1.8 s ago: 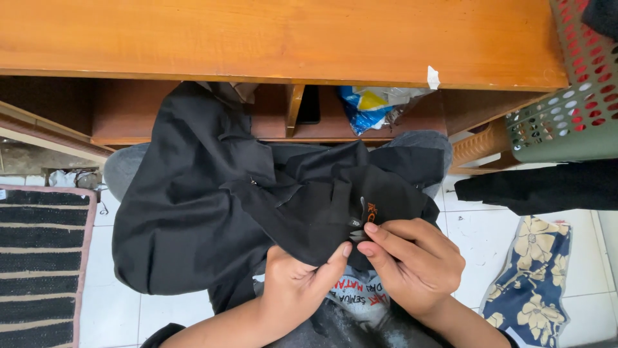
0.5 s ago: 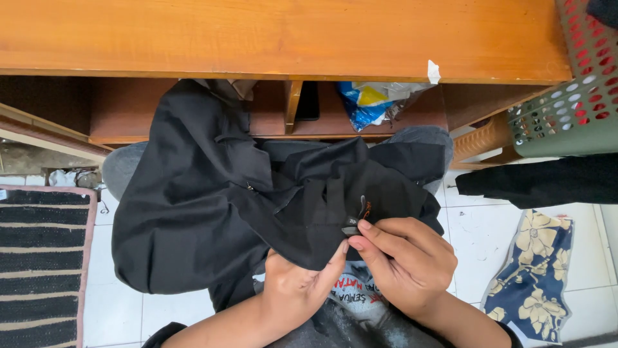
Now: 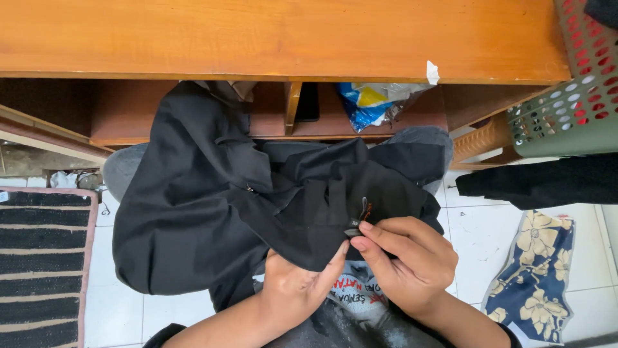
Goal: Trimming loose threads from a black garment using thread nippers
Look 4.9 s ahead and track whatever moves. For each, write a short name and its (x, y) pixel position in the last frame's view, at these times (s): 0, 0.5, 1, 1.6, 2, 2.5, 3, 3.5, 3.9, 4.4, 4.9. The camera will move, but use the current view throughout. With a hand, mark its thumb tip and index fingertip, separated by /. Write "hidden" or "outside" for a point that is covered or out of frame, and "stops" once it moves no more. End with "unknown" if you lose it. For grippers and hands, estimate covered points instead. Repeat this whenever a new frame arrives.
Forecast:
black garment: (256, 208) (257, 211) (256, 203) (257, 186) (287, 189) (286, 184) (284, 189) (271, 181) (271, 183) (260, 187) (257, 190)
thread nippers: (354, 232) (392, 222) (435, 194) (429, 242) (412, 275) (454, 140) (410, 185) (364, 274) (393, 209) (391, 229) (437, 199)
left hand: (343, 244)/(345, 241) (343, 250)/(349, 243) (336, 238)/(316, 269) (280, 197)/(300, 172) (234, 188)/(295, 164) (242, 190)/(287, 165) (272, 197)/(294, 172) (320, 212)/(324, 195) (331, 220)/(337, 198) (333, 228)/(339, 212) (330, 229)/(335, 214)
right hand: (356, 239)/(366, 228) (349, 227)/(355, 216) (407, 184)/(393, 180) (412, 227)/(408, 242) (393, 233)/(407, 262) (406, 131)/(433, 158) (364, 173)/(404, 195) (338, 224)/(357, 240) (338, 217)/(393, 213) (333, 231)/(388, 223) (394, 189)/(411, 211)

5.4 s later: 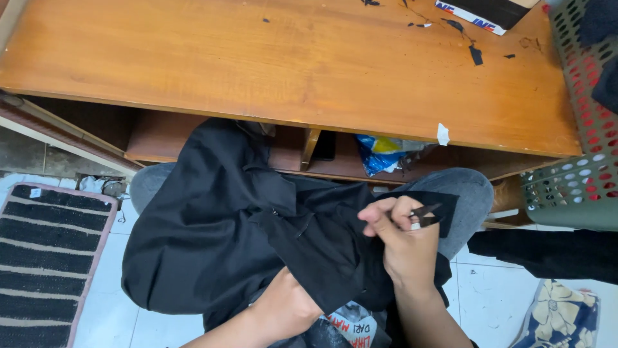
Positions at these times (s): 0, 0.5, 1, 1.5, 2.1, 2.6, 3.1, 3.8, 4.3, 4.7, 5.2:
black garment: (263, 224) (263, 223) (263, 226) (264, 229) (259, 227) (256, 225) (259, 224) (270, 219) (270, 222) (271, 221) (268, 212)
thread nippers: (420, 219) (358, 235) (427, 276) (382, 310) (361, 283) (341, 273) (396, 274) (399, 273) (381, 259) (388, 231) (384, 265)
left hand: (326, 279)/(332, 263) (331, 284)/(338, 268) (333, 287)/(338, 272) (332, 284)/(340, 270) (330, 281)/(331, 265) (328, 280)/(331, 267) (295, 256)/(314, 248) (305, 246)/(283, 196) (320, 261)/(295, 215) (329, 260)/(307, 210) (330, 247)/(309, 205)
right hand: (368, 213)/(401, 238) (340, 241)/(360, 245) (371, 252)/(402, 277) (337, 282)/(370, 297) (348, 287)/(359, 264) (340, 281)/(348, 268) (405, 278)/(382, 257) (353, 252)/(387, 269) (355, 234)/(370, 257) (371, 207)/(380, 231) (381, 263)/(378, 246)

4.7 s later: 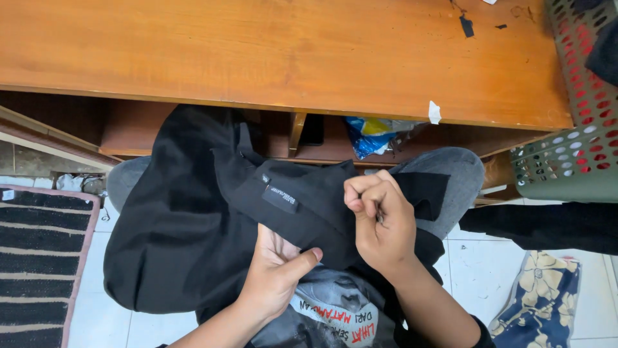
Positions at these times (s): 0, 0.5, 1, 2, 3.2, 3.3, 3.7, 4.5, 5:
black garment: (257, 213) (253, 203) (267, 198) (274, 199) (278, 203) (277, 203) (275, 204) (274, 208) (281, 203)
thread nippers: (380, 217) (377, 252) (354, 239) (352, 235) (437, 212) (376, 217) (422, 221) (392, 210) (588, 265)
left hand: (320, 249)/(295, 199) (320, 236)/(297, 194) (329, 236)/(304, 198) (333, 241)/(311, 215) (292, 223)/(277, 199) (293, 225)/(277, 199) (285, 230)/(271, 209) (319, 227)/(313, 207) (220, 251)/(275, 184)
right hand: (362, 193)/(372, 217) (374, 250)/(371, 232) (358, 246)/(362, 242) (356, 244)/(363, 235) (412, 201)/(412, 190) (347, 215)/(350, 190) (380, 212)/(386, 214) (371, 198)/(366, 199) (558, 238)/(560, 248)

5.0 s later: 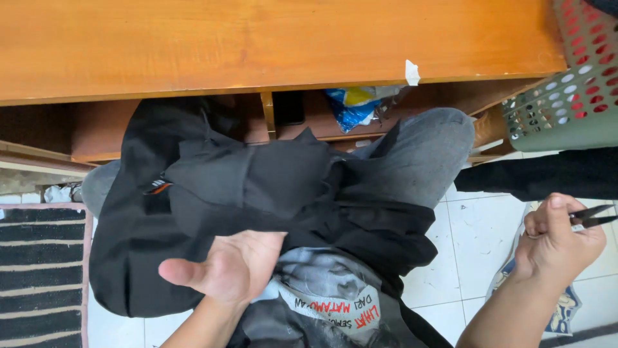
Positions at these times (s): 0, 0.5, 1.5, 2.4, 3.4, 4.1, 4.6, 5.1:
black garment: (246, 198) (238, 206) (218, 215) (219, 217) (229, 210) (228, 211) (226, 216) (226, 206)
thread nippers: (582, 219) (507, 208) (333, 251) (345, 249) (377, 260) (374, 234) (324, 271) (558, 216)
left hand: (181, 261)/(239, 178) (207, 229)/(244, 171) (210, 236)/(280, 196) (233, 246)/(300, 207) (272, 234)/(245, 277) (269, 233)/(268, 276) (265, 237)/(275, 260) (189, 233)/(214, 176)
right hand: (551, 195)/(553, 204) (496, 185)/(490, 168) (299, 233)/(302, 222) (312, 230)/(310, 229) (337, 231)/(338, 227) (352, 209)/(347, 212) (330, 225)/(311, 230) (530, 184)/(573, 189)

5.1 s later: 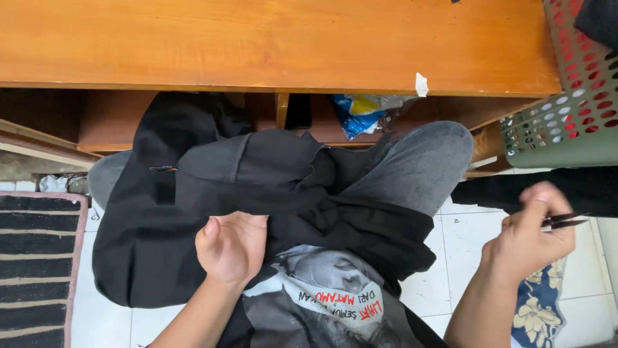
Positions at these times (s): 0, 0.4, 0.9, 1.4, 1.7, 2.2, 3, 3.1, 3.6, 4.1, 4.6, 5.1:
black garment: (249, 193) (261, 191) (256, 180) (262, 180) (264, 180) (262, 176) (272, 173) (263, 177) (231, 207) (217, 204) (219, 202) (198, 200)
thread nippers: (556, 222) (349, 179) (536, 171) (344, 167) (392, 149) (388, 138) (384, 195) (425, 185) (447, 181) (410, 27) (419, 34) (419, 34)
left hand: (214, 216)/(239, 165) (223, 216)/(241, 171) (151, 192)/(174, 140) (146, 191)/(171, 137) (148, 185)/(171, 133) (148, 182)/(167, 136) (96, 206)/(160, 122) (87, 204)/(154, 127) (316, 281)/(318, 271) (332, 258)/(341, 242) (336, 247)/(341, 226) (251, 184)/(264, 168)
right hand: (530, 192)/(571, 198) (361, 161)/(337, 155) (526, 149)/(525, 139) (346, 144)/(342, 152) (375, 137)/(373, 143) (360, 141)/(366, 138) (359, 183)/(359, 184) (403, 171)/(400, 176) (428, 168)/(454, 141) (409, 35)/(415, 13) (275, 175)/(278, 127) (272, 264)/(268, 248)

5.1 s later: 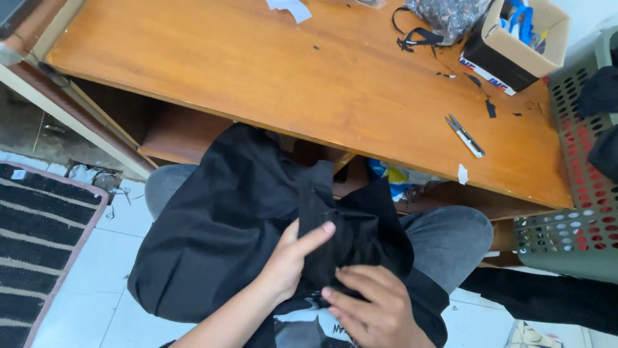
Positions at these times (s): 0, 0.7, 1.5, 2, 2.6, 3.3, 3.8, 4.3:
black garment: (275, 227) (271, 217) (277, 220) (337, 231) (356, 236) (320, 270) (324, 278) (340, 268)
left hand: (324, 224)/(330, 212) (272, 208)/(321, 199) (283, 217)/(323, 195) (336, 178)/(334, 145) (316, 89)/(322, 109) (180, 94)/(201, 93) (220, 192)/(220, 154) (335, 231)/(321, 241)
right hand: (334, 300)/(332, 285) (319, 275)/(318, 254) (320, 268)/(302, 211) (484, 215)/(479, 213) (490, 207)/(480, 206) outside (392, 302)/(385, 279) (404, 220)/(400, 202)

